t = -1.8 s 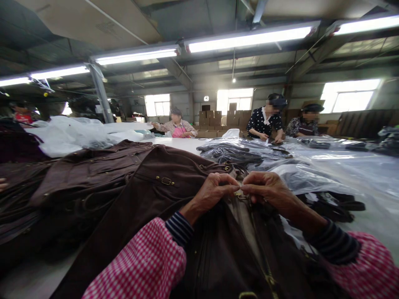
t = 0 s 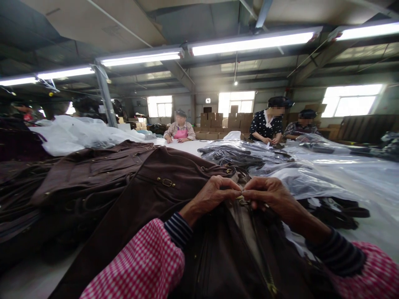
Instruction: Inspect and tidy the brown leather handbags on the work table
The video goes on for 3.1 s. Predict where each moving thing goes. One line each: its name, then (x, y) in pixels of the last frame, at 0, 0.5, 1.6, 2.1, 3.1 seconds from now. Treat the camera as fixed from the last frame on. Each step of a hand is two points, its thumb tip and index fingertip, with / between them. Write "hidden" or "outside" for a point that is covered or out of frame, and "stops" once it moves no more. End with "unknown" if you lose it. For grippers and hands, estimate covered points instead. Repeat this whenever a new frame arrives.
brown leather handbag: (201, 230) (203, 226) (212, 208) (208, 237) (206, 240)
bundled brown shoulder strap: hidden hidden hidden (295, 220) (319, 238)
left hand: (244, 194)/(243, 196) (243, 190)/(240, 195) (243, 191)/(237, 195) (248, 202)/(244, 202) (265, 218)/(271, 216)
right hand: (242, 192)/(245, 195) (243, 190)/(244, 196) (244, 188)/(248, 192) (272, 198)/(266, 197) (323, 234)/(309, 225)

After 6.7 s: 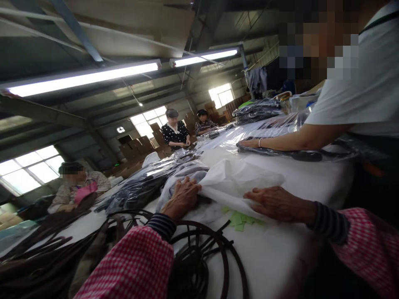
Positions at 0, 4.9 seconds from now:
brown leather handbag: (56, 266) outside
translucent white plastic bag: (240, 184) (223, 215)
left hand: (195, 191)/(199, 193) (132, 274)/(131, 274)

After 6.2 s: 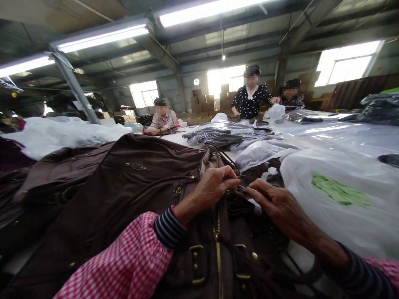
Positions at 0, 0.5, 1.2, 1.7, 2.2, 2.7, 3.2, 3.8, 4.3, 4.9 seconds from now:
brown leather handbag: (181, 216) (183, 219) (172, 206) (166, 206) (166, 210) (169, 211) (169, 215) (172, 220) (180, 216) (187, 191)
bundled brown shoulder strap: (252, 206) (252, 206) (252, 206) (252, 206) (252, 206) (256, 206) (249, 187) hidden hidden hidden
small thread snips: (243, 191) (243, 192) (270, 188) (336, 190) (342, 193) (353, 198) stops
left hand: (241, 182)/(237, 186) (242, 184)/(238, 186) (257, 176)/(250, 192) unknown
right hand: (248, 191)/(251, 201) (245, 197)/(247, 204) (278, 193)/(276, 197) (347, 193)/(339, 191) unknown

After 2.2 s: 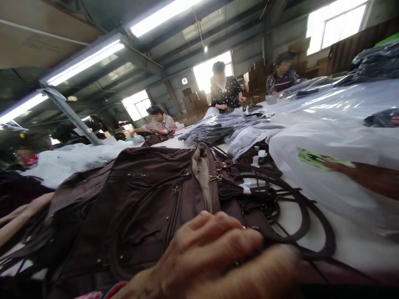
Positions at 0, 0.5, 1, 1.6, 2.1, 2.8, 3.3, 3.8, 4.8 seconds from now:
brown leather handbag: (171, 208) (177, 208) (178, 212) (182, 216) (189, 211) (192, 189) (196, 191) (196, 204) (172, 212)
bundled brown shoulder strap: (247, 188) (245, 188) (232, 173) hidden hidden hidden hidden hidden hidden
left hand: (254, 277)/(280, 252) (205, 212)/(226, 205) (187, 181)/(186, 184) (168, 170)/(178, 175) (187, 174)/(191, 159) unknown

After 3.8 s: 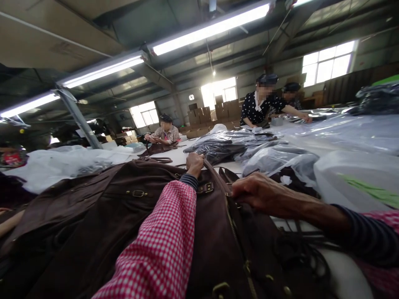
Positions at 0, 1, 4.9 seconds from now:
brown leather handbag: (199, 233) (174, 242) hidden
right hand: (240, 201)/(240, 208) (271, 273)/(276, 286) unknown

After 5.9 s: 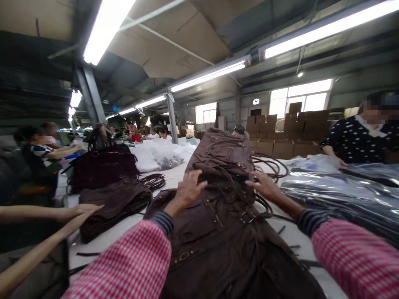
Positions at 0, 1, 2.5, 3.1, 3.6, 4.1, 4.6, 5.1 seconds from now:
brown leather handbag: (221, 158) (224, 171) stops
brown leather handbag: (218, 241) outside hidden hidden hidden hidden hidden hidden
left hand: (204, 182)/(201, 173) outside unknown

